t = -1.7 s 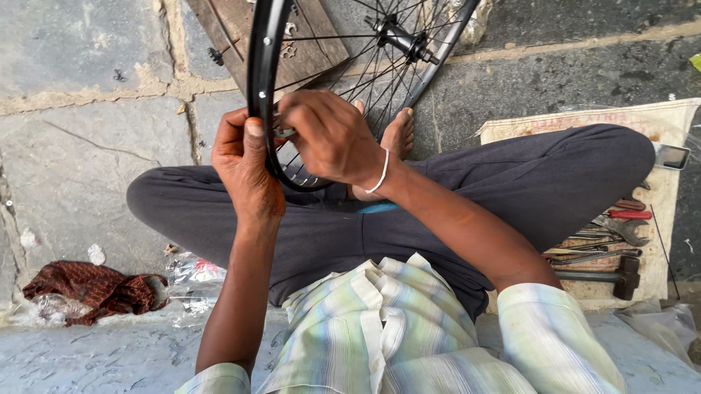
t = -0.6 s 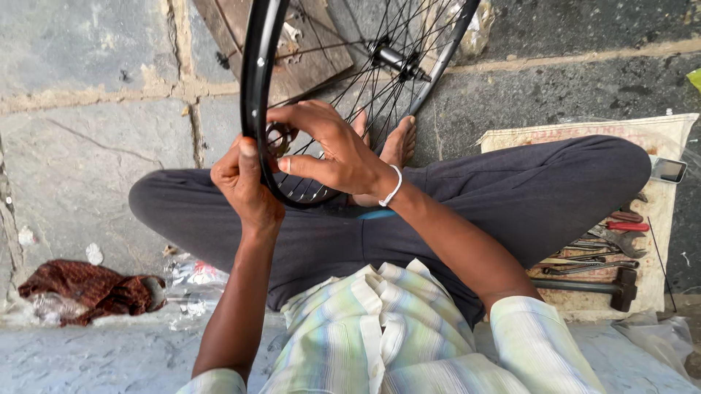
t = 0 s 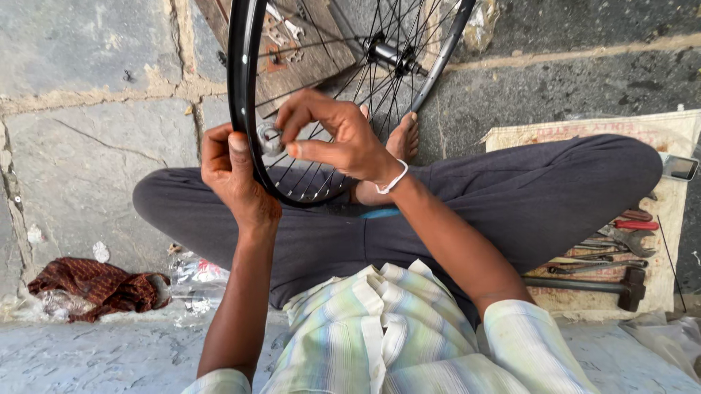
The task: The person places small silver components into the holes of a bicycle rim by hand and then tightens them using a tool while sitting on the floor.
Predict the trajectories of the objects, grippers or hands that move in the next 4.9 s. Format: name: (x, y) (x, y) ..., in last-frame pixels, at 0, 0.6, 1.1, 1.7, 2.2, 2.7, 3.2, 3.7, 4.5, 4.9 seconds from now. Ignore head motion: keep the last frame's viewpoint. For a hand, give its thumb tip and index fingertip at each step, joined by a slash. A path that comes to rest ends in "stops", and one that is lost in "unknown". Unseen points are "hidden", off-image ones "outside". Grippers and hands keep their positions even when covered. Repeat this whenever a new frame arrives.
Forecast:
black spoked bicycle wheel: (378, 53) (378, 55) (376, 49) (359, 59) (323, 57) (335, 18) (334, 14) (341, 26) (371, 41) (374, 42)
round silver spoke wrench: (271, 138) (267, 139) (264, 134) hidden hidden (476, 74) (473, 84) (436, 89) (303, 108) (304, 109)
left hand: (236, 135)/(243, 131) (233, 137)/(243, 134) (238, 140)/(249, 134) (209, 101)/(254, 118) (217, 107)/(248, 93) (213, 92)/(243, 88) (229, 93)/(257, 88) (217, 119)/(251, 111) (251, 133)/(262, 103) (248, 131)/(260, 107)
right hand: (267, 157)/(259, 121) (274, 169)/(252, 124) (281, 167)/(269, 128) (281, 136)/(278, 120) (443, 87)/(443, 84) (453, 97)/(459, 77) (457, 97)/(474, 78) (499, 36)/(483, 46) (294, 129)/(306, 107) (287, 127)/(306, 99)

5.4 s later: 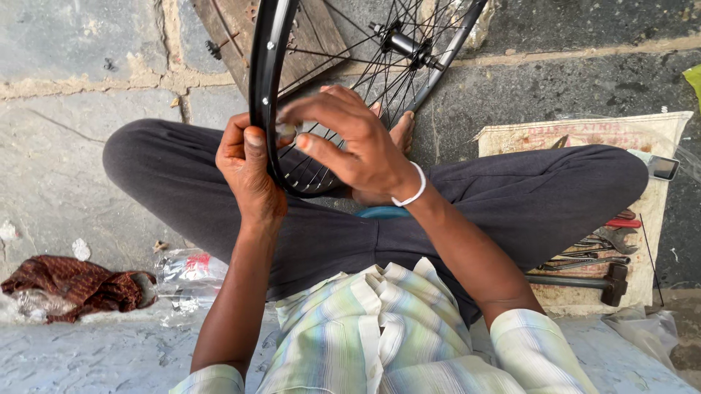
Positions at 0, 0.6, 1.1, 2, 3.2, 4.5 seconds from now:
black spoked bicycle wheel: (392, 44) (393, 43) (395, 42) (391, 39) (394, 49) (408, 47)
round silver spoke wrench: (287, 128) (282, 124) (283, 126) (280, 120) (284, 122) (289, 105)
left hand: (252, 132)/(267, 120) (246, 127)/(258, 118) (249, 126)/(260, 112) (242, 122)/(258, 116) (245, 109)/(263, 110) (255, 107)/(268, 99)
right hand: (299, 149)/(293, 125) (292, 128)/(278, 108) (291, 135)/(274, 99) (290, 135)/(280, 101) (281, 141)/(288, 122) (284, 115)/(299, 104)

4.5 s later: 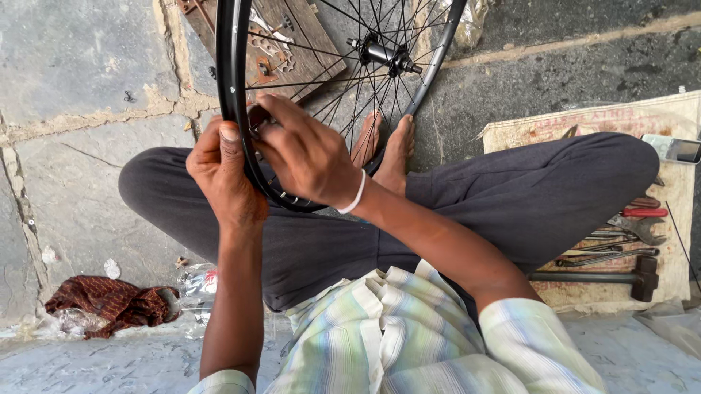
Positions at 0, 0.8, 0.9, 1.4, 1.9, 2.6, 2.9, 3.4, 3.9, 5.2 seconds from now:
black spoked bicycle wheel: (369, 54) (369, 52) (369, 52) (365, 51) (372, 56) (369, 51) (370, 52) (374, 51) (372, 50) (344, 52)
round silver spoke wrench: (257, 120) (261, 120) (256, 121) (251, 118) (259, 121) (254, 117) (258, 123) (263, 122) (262, 113) (283, 147)
left hand: (228, 126)/(242, 118) (226, 123)/(244, 112) (221, 120)/(231, 114) (219, 121)/(239, 106) (224, 121)/(243, 119) (226, 119)/(238, 114) (224, 120)/(239, 116) (230, 120)/(241, 114) (226, 117)/(232, 100) (247, 154)/(268, 164)
right hand: (257, 131)/(267, 118) (258, 126)/(265, 112) (261, 123)/(268, 112) (259, 151)/(260, 111) (258, 127)/(272, 121) (261, 133)/(272, 119) (259, 124)/(269, 113) (264, 133)/(269, 112) (263, 136)/(262, 89) (289, 153)/(284, 129)

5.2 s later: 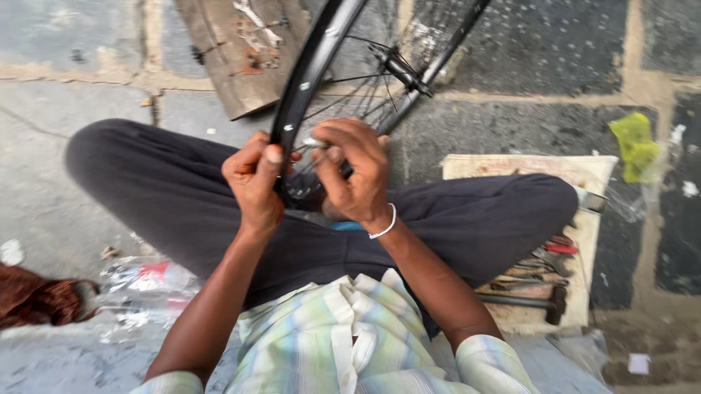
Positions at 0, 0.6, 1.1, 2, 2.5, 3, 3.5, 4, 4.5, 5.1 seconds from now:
round silver spoke wrench: (314, 142) (294, 148) (295, 146) (295, 150) (293, 152) (299, 150) (296, 145) (293, 141) (296, 143) (297, 145)
left hand: (278, 140)/(290, 155) (264, 146)/(273, 137) (263, 144)/(273, 139) (266, 145)/(273, 138) (267, 141)/(273, 138) (269, 142)/(278, 138) (266, 138)/(276, 134) (264, 139)/(279, 131) (267, 136)/(280, 130) (270, 138)/(284, 134)
right hand: (318, 149)/(321, 126) (296, 165)/(292, 124) (295, 156)/(290, 129) (293, 160)/(287, 123) (292, 149)/(288, 117) (295, 161)/(309, 145) (293, 152)/(305, 137) (294, 156)/(306, 144) (297, 148)/(302, 135) (302, 155)/(308, 144)

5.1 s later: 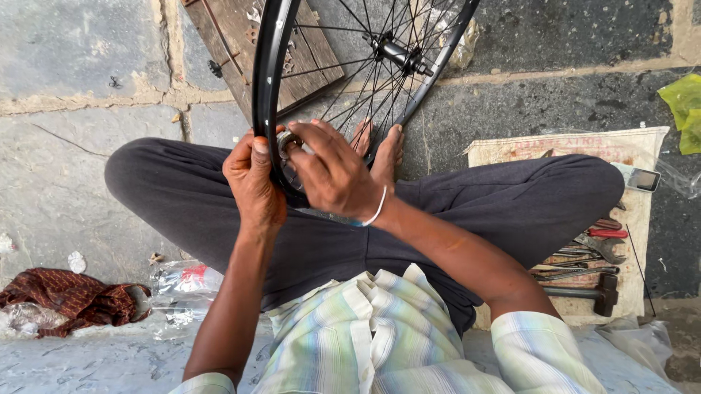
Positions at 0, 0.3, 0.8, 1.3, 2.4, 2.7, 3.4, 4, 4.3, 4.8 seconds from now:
black spoked bicycle wheel: (386, 54) (384, 53) (385, 56) (386, 55) (393, 50) (402, 51) stops
round silver spoke wrench: (288, 144) (285, 141) (287, 142) (283, 137) (282, 119) (287, 122) (283, 121) (288, 122) stops
left hand: (262, 141)/(277, 136) (257, 137)/(270, 135) (260, 139)/(274, 131) (263, 138)/(277, 136) (249, 115)/(257, 123) (258, 122)/(269, 117) (258, 122)/(274, 112) (255, 114)/(268, 117) (258, 116)/(268, 108) (260, 115)/(273, 113)
right hand: (295, 154)/(298, 143) (290, 153)/(296, 145) (290, 158)/(294, 144) (287, 153)/(294, 146) (296, 135)/(283, 115) (277, 128)/(276, 95) (280, 129)/(291, 118) (285, 125)/(298, 119) (284, 121)/(296, 106) (287, 127)/(298, 114)

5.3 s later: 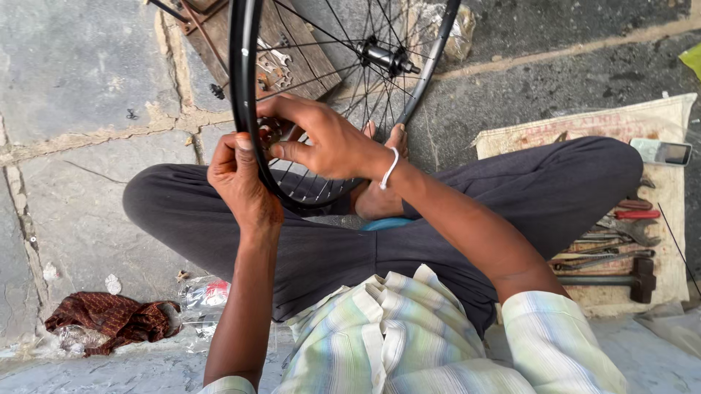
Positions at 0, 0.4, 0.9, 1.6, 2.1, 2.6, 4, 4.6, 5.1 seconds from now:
black spoked bicycle wheel: (369, 56) (350, 71) (335, 63) (342, 61) (352, 61) (352, 62) (360, 60) stops
round silver spoke wrench: (268, 131) (273, 134) (261, 136) (250, 142) (253, 144) (259, 139) (258, 134) (252, 131) (257, 128)
left hand: (239, 136)/(254, 137) (214, 123)/(250, 125) (227, 141)/(249, 147) (221, 143)/(235, 140) (227, 142)/(234, 135) (230, 145)/(244, 132) (223, 133)/(236, 136) (223, 131)/(236, 138) (228, 133)/(239, 124)
right hand: (269, 149)/(260, 119) (277, 146)/(275, 132) (277, 151)/(265, 115) (261, 165)/(247, 132) (267, 140)/(239, 109) (261, 154)/(263, 139) (267, 148)/(249, 115) (263, 134)/(253, 122) (270, 144)/(264, 130)

